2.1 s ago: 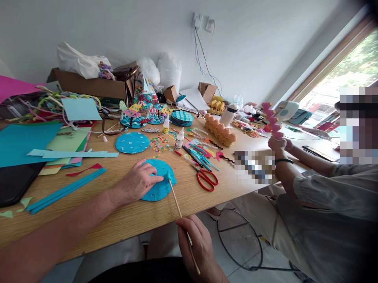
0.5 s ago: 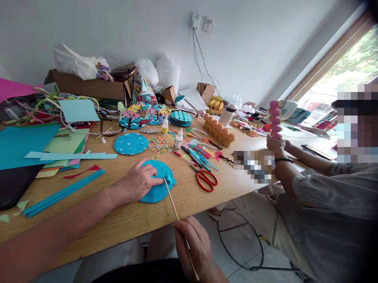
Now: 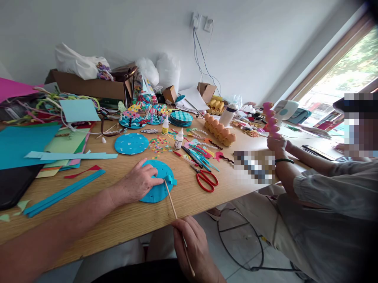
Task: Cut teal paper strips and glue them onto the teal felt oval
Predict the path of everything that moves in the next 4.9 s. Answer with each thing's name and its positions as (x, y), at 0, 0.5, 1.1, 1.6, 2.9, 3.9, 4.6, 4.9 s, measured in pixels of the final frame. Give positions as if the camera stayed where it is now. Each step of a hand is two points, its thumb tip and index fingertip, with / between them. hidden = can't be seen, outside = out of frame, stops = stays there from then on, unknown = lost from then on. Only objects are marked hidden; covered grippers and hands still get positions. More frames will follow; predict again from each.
thin wooden stick: (180, 228) (179, 228) (187, 226) (183, 228) (183, 231) (171, 228) stops
left hand: (154, 182)/(163, 184) (154, 182)/(162, 184) (153, 182)/(162, 184) (153, 182)/(162, 184) (153, 181)/(161, 179) (152, 178)/(151, 180) (149, 181)/(149, 184) (150, 181)/(150, 185)
right hand: (178, 231)/(169, 229) (179, 231)/(169, 230) (187, 227)/(178, 228) (182, 233)/(174, 232) (182, 234)/(175, 235) (171, 231)/(163, 233) stops

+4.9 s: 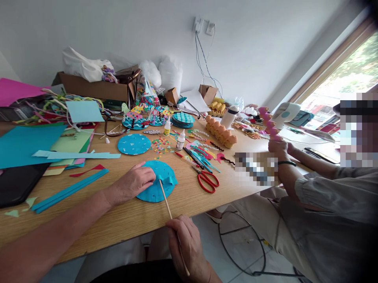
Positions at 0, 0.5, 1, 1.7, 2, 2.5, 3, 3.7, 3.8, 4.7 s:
thin wooden stick: (174, 227) (175, 229) (172, 227) (170, 229) (170, 229) (170, 228) (171, 225) (164, 232) stops
left hand: (152, 181)/(152, 185) (152, 183)/(154, 186) (153, 182)/(153, 186) (153, 184)/(154, 186) (153, 184)/(156, 186) (154, 184)/(155, 187) (149, 179)/(153, 177) (144, 187)/(143, 183) (144, 187)/(144, 184) (141, 185)/(142, 184)
right hand: (174, 229)/(166, 230) (175, 232)/(167, 234) (171, 229)/(163, 230) (169, 229)/(163, 233) (170, 231)/(163, 233) (169, 230)/(161, 231) (172, 229)/(164, 230) (164, 231)/(156, 236) stops

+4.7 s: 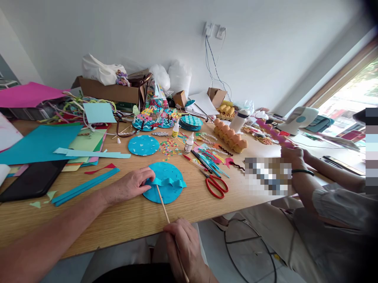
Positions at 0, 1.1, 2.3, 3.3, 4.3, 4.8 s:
right hand: (172, 233)/(164, 236) (175, 239)/(167, 243) (175, 233)/(166, 237) (172, 231)/(164, 232) (176, 231)/(169, 234) (177, 239)/(169, 242)

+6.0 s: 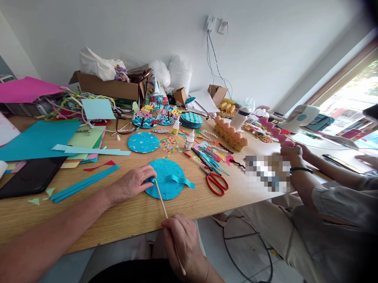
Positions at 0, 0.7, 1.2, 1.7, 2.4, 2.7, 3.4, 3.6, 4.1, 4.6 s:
thin wooden stick: (169, 226) (193, 233) (187, 224) (186, 220) (186, 221) (194, 225) (184, 221) (185, 220) stops
left hand: (152, 182)/(155, 181) (153, 182)/(155, 180) (160, 181)/(159, 185) (159, 180)/(160, 183) (161, 183)/(168, 180) (161, 183)/(166, 180) (161, 182)/(165, 181) (160, 182)/(166, 179) (160, 182)/(164, 182) (159, 182)/(166, 178)
right hand: (170, 229)/(162, 232) (193, 232)/(185, 234) (187, 224)/(179, 224) (186, 222)/(179, 224) (186, 226)/(180, 228) (193, 228)/(187, 230) (183, 223)/(177, 225) (185, 223)/(179, 225) (187, 223)/(181, 226) (188, 220)/(181, 223)

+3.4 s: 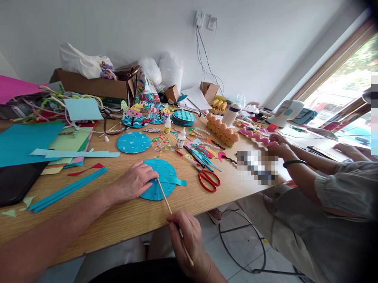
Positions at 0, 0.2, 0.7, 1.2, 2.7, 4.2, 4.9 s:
thin wooden stick: (175, 221) (176, 219) (178, 220) (178, 218) (162, 224) (182, 175) (181, 173)
left hand: (152, 182)/(157, 181) (151, 182)/(157, 179) (151, 183)/(156, 182) (151, 183)/(158, 178) (138, 185)/(143, 176) (165, 179)/(164, 181) (165, 176)/(165, 178)
right hand: (174, 223)/(168, 226) (176, 223)/(170, 225) (178, 222)/(172, 226) (179, 219)/(172, 223) (163, 227)/(155, 231) (179, 183)/(176, 177) (178, 181)/(176, 176)

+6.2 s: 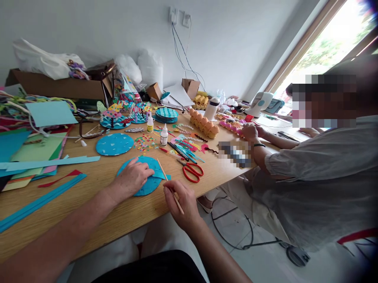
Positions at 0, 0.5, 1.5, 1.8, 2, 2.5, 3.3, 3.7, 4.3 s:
thin wooden stick: (170, 186) (171, 206) (176, 201) (176, 199) (175, 199) (172, 206) (169, 173) (167, 172) (164, 169)
left hand: (145, 174)/(152, 177) (147, 175)/(151, 177) (148, 177)/(152, 176) (146, 174)/(150, 177) (147, 174)/(151, 177) (148, 175)/(151, 178) (147, 178)/(153, 175) (149, 177)/(153, 177) (152, 175)/(160, 169)
right hand: (167, 188)/(162, 189) (168, 209)/(162, 210) (173, 203)/(167, 204) (173, 200)/(168, 202) (172, 201)/(167, 203) (170, 206)/(164, 207) (164, 181)/(163, 179) (165, 178)/(164, 181) (161, 175)/(160, 178)

